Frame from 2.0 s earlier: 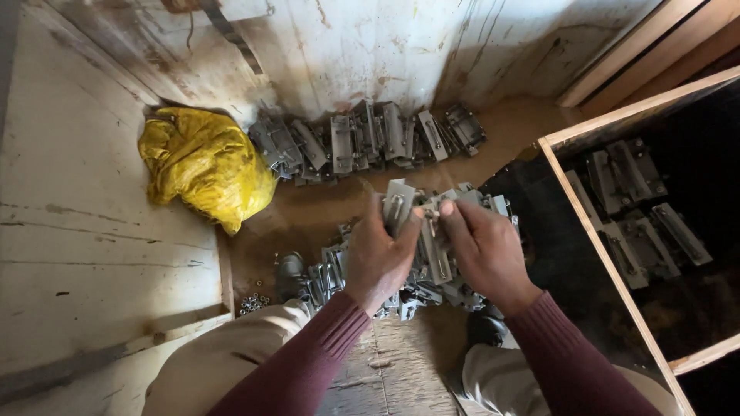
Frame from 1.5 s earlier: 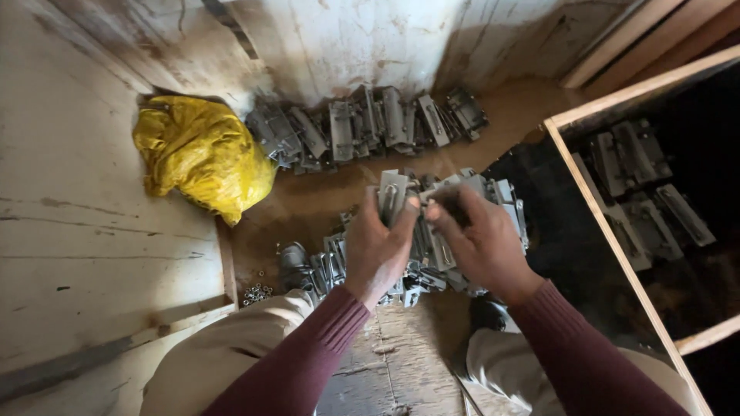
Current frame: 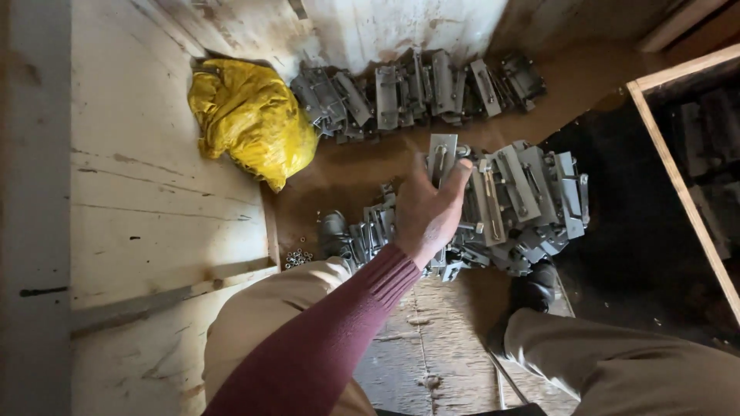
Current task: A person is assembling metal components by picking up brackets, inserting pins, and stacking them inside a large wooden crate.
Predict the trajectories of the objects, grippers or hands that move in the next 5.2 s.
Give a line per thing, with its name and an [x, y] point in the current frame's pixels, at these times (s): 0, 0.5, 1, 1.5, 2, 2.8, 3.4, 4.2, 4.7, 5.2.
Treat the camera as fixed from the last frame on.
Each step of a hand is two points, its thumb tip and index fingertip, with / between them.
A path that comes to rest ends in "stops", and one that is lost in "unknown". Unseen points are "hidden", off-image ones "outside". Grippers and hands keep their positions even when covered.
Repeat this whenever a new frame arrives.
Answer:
grey metal bracket: [441, 173] [438, 169] [422, 173] [418, 175] [419, 179] [417, 185] [418, 187] [424, 187] [424, 199] [458, 214]
steel bolt: [462, 150] [460, 144] [437, 125] [428, 126] [429, 136] [427, 145] [427, 147] [436, 151] [431, 149] [486, 161]
steel bolt: hidden hidden hidden [453, 198] [449, 206] [446, 213] [447, 214] [444, 220] [447, 216] [480, 267]
left hand: [464, 160]/[448, 173] [460, 155]/[434, 161] [450, 143]/[430, 148] [436, 138]/[424, 154] [439, 142]/[416, 149] [434, 158]/[426, 168] [436, 156]/[429, 166] [441, 157]/[434, 170] [433, 155]/[430, 165] [452, 164]/[485, 193]

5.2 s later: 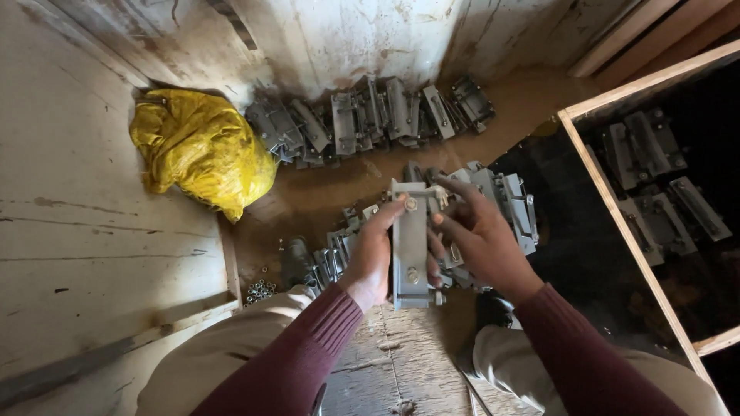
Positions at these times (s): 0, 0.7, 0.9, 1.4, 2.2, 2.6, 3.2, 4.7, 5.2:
grey metal bracket: [412, 244] [383, 229] [393, 231] [408, 239] [403, 240] [410, 243] [415, 245] [371, 224] [378, 225]
steel bolt: [435, 191] [392, 173] [397, 177] [408, 188] [428, 208] hidden hidden [372, 168] [383, 170]
steel bolt: [436, 297] [418, 274] [418, 281] [419, 301] [417, 300] [418, 304] [418, 306] [407, 266] [407, 272]
left hand: [402, 195]/[437, 222] [359, 177]/[396, 196] [388, 186]/[407, 209] [415, 199]/[428, 226] [425, 196]/[430, 233] [427, 198]/[430, 231] [432, 207]/[435, 236] [343, 168]/[373, 190] [355, 170]/[385, 195]
right hand: [440, 219]/[441, 181] [438, 295]/[442, 293] [438, 211]/[442, 184] [438, 205]/[428, 224] [417, 216]/[424, 217] [427, 211]/[424, 232] [439, 207]/[429, 236] [411, 259]/[423, 266] [410, 266]/[422, 266]

